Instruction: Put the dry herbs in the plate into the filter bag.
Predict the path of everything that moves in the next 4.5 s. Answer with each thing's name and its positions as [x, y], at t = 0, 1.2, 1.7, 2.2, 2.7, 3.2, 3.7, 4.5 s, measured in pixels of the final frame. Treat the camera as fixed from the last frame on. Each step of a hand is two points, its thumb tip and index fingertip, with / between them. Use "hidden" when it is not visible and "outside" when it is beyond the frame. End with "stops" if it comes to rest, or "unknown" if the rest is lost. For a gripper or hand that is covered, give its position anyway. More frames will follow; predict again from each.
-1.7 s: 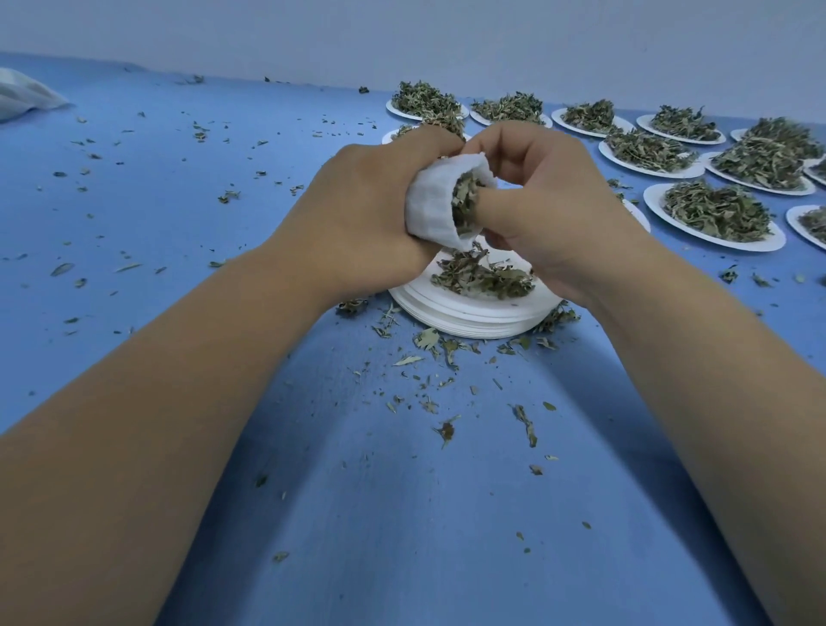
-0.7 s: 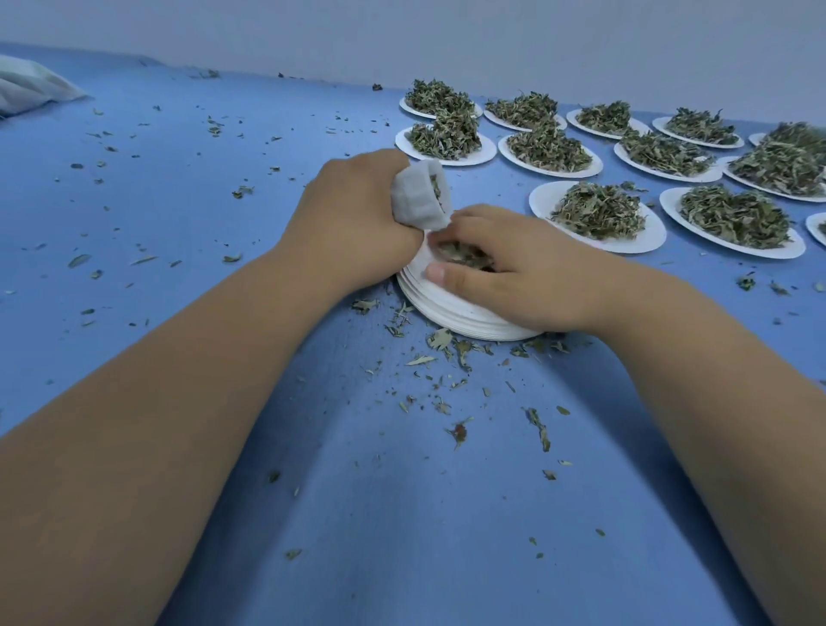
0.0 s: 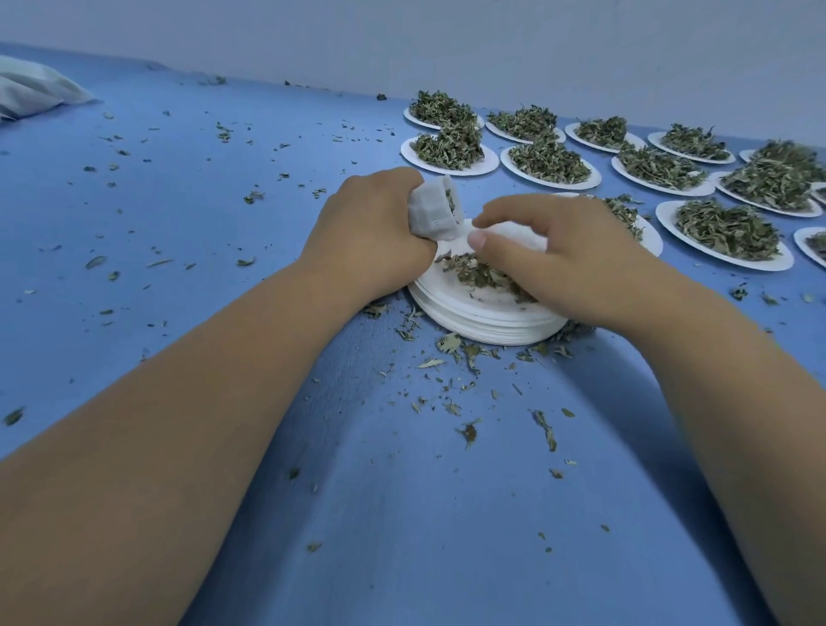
white filter bag stuffed with herbs: [435, 209] [435, 208] [447, 192] [443, 190] [452, 207] [467, 219] [475, 216] [448, 211]
small heap of dry herbs: [483, 274] hidden [484, 171] hidden hidden hidden hidden hidden
left hand: [420, 234]/[403, 222] [416, 230]/[406, 221] [447, 214]/[419, 212] [445, 212]/[425, 210] [444, 228]/[426, 219] [453, 235]/[442, 224] [461, 230]/[450, 225] [449, 231]/[427, 225]
right hand: [473, 233]/[470, 224] [513, 194]/[555, 259] [512, 115]/[489, 108] [461, 131]/[453, 157] [456, 124]/[487, 192] [474, 169]/[446, 148] [495, 93]/[478, 89] [468, 210]/[447, 195]

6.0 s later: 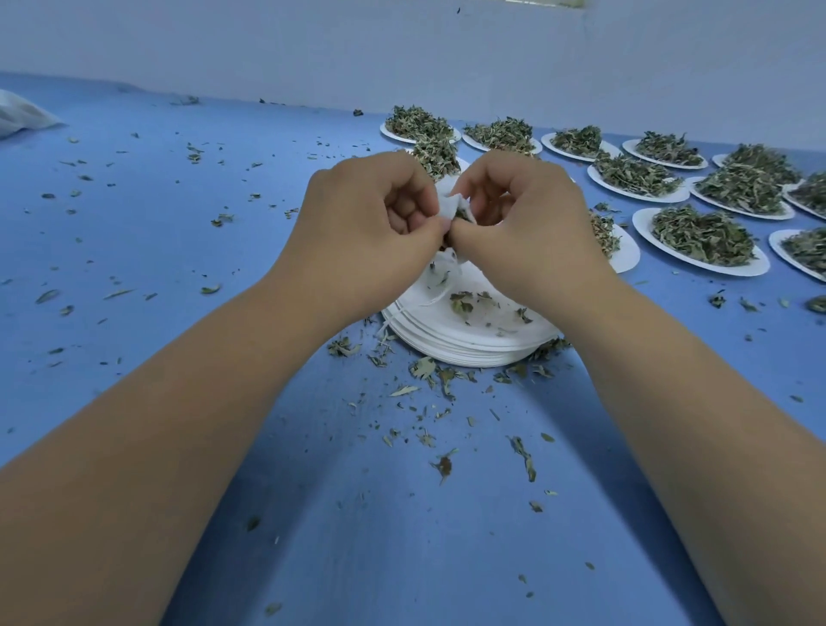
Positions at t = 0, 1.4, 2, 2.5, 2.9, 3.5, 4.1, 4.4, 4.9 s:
white filter bag stuffed with herbs: [448, 219] [406, 215] [424, 206] [422, 205] [424, 199] [434, 193] [448, 209] [439, 217] [440, 222]
left hand: [441, 220]/[435, 217] [396, 210]/[400, 187] [404, 211]/[417, 171] [409, 180]/[403, 185] [407, 197]/[408, 176] [422, 192]/[426, 187] [428, 202]/[442, 183] [408, 212]/[430, 182] [421, 206]/[435, 181]
right hand: [452, 221]/[454, 207] [433, 221]/[439, 168] [454, 204]/[452, 188] [455, 181]/[456, 179] [433, 194]/[441, 180] [453, 179]/[452, 193] [453, 203]/[469, 210] [448, 210]/[456, 218] [429, 224]/[445, 219]

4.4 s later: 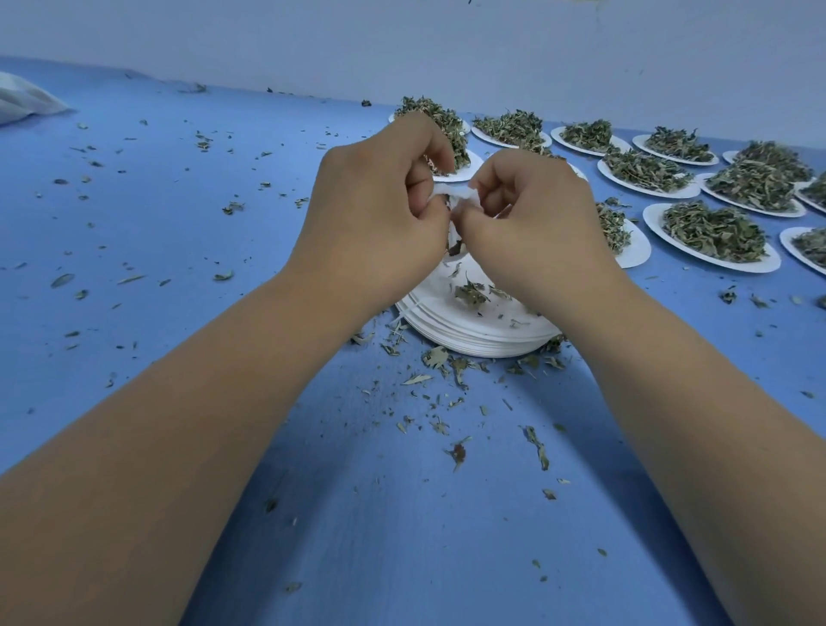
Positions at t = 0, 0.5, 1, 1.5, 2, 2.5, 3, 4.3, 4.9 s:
white filter bag stuffed with herbs: [454, 207] [454, 213] [428, 210] [431, 184] [407, 181] [426, 219] [420, 219] [433, 221] [414, 196]
left hand: [424, 201]/[447, 171] [437, 195]/[452, 170] [408, 268]/[461, 126] [461, 251]/[448, 115] [409, 219]/[402, 186] [411, 248]/[408, 225] [401, 244]/[398, 223] [407, 243]/[408, 219] [409, 230]/[397, 208]
right hand: [463, 200]/[471, 208] [444, 214]/[460, 209] [439, 191]/[457, 219] [449, 166]/[501, 189] [456, 312]/[434, 265] [472, 247]/[459, 242] [471, 301]/[470, 313] [521, 247]/[512, 230] [429, 182]/[434, 158]

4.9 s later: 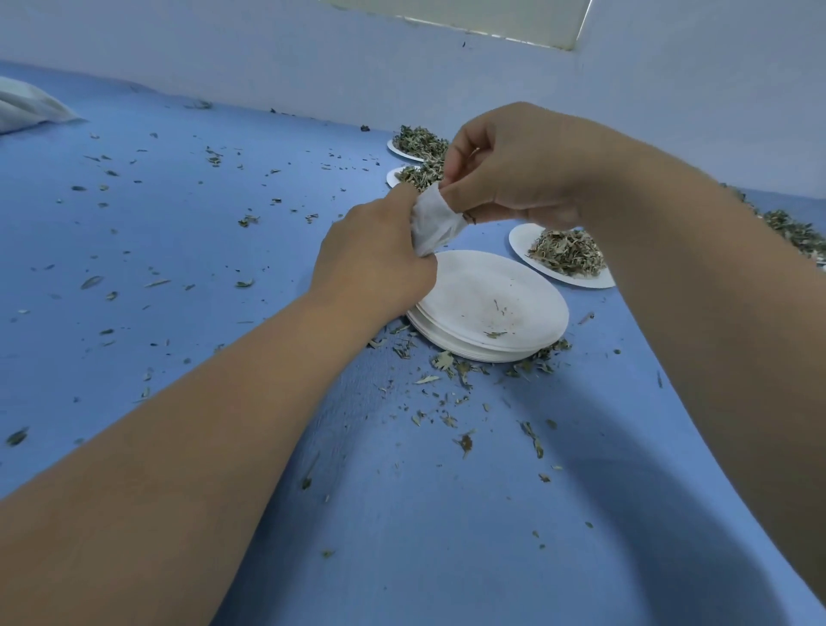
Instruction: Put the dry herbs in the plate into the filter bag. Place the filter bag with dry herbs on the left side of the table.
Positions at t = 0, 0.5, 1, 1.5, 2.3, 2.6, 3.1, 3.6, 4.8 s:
white filter bag stuffed with herbs: [436, 219] [424, 208] [415, 203] [380, 177] outside outside outside hidden hidden
paper plate of dry herbs: [421, 177] [421, 177] [421, 177] [421, 177] [421, 177] [421, 177] [421, 177] [421, 177] [450, 182]
left hand: [418, 248]/[409, 228] [414, 242]/[406, 221] [409, 238]/[394, 224] [398, 212]/[376, 211] outside outside outside [437, 166]/[442, 166] [445, 191]/[430, 192]
right hand: [441, 207]/[446, 187] [440, 174]/[483, 130] [444, 155]/[416, 138] [436, 144]/[418, 96] outside outside outside [555, 196]/[552, 191] [600, 267]/[590, 258]

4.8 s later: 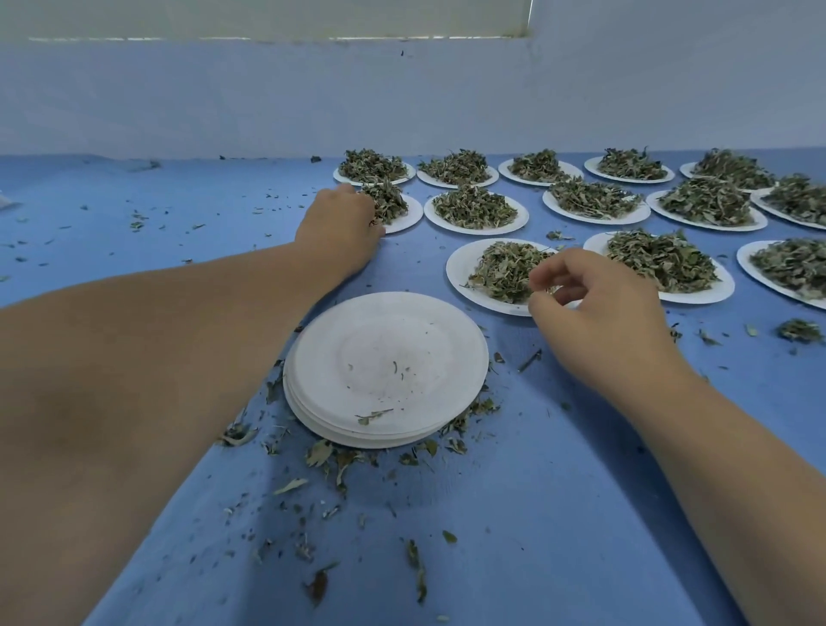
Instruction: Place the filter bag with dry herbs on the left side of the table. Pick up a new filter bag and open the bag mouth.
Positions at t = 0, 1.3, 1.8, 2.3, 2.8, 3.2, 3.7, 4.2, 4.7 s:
paper plate of dry herbs: [383, 208] [369, 212] [357, 217] [412, 295] [380, 363] stops
empty white filter bag: hidden hidden hidden hidden hidden hidden outside outside [485, 216]
left hand: [375, 220]/[362, 222] [418, 233]/[386, 172] [407, 232]/[374, 157] [453, 362]/[455, 193] [469, 463]/[466, 225] [746, 438]/[813, 272] [806, 429]/[796, 395] [813, 390]/[800, 333] [455, 242]/[446, 222]
right hand: [541, 294]/[527, 284] [520, 297]/[510, 288] [522, 299]/[510, 291] [553, 293]/[539, 280] [553, 295]/[538, 283] [772, 321]/[762, 327] outside outside [567, 238]/[546, 214]

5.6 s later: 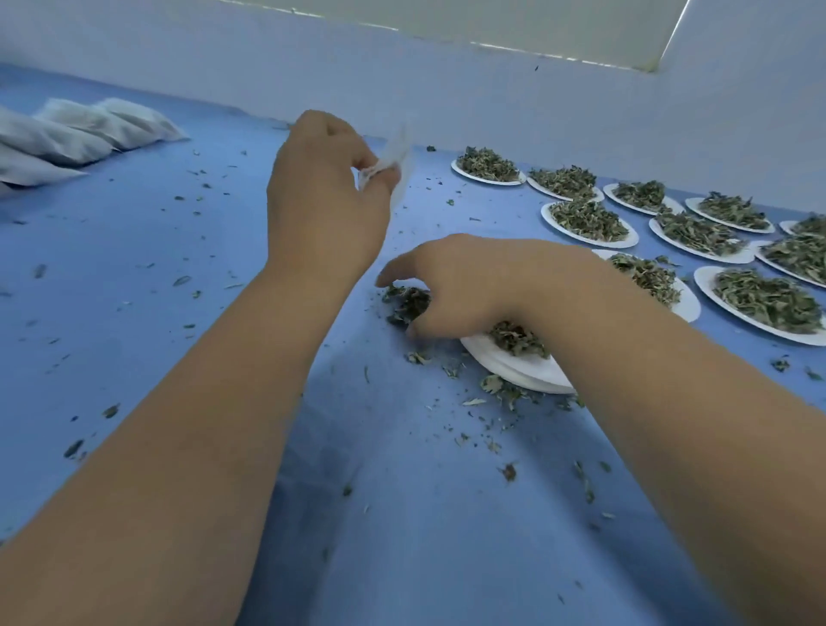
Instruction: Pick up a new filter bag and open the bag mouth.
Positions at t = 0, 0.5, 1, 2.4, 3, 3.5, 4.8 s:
empty white filter bag: [390, 165] [395, 192] [415, 235] [397, 240] [399, 207] [453, 246] [438, 241]
small clump of dry herb leaves: [405, 305] [410, 298] [493, 280] hidden hidden hidden hidden
left hand: [388, 159]/[376, 171] [375, 204]/[374, 213] [415, 249]/[407, 214] [392, 260]/[384, 225] [383, 229]/[388, 203] [442, 261]/[466, 227] [433, 260]/[448, 235]
right hand: [416, 321]/[374, 279] [423, 299]/[399, 300] [461, 245]/[455, 256] [418, 356]/[408, 338] [479, 266]/[475, 255] [485, 256]/[465, 238] [470, 236]/[468, 234]

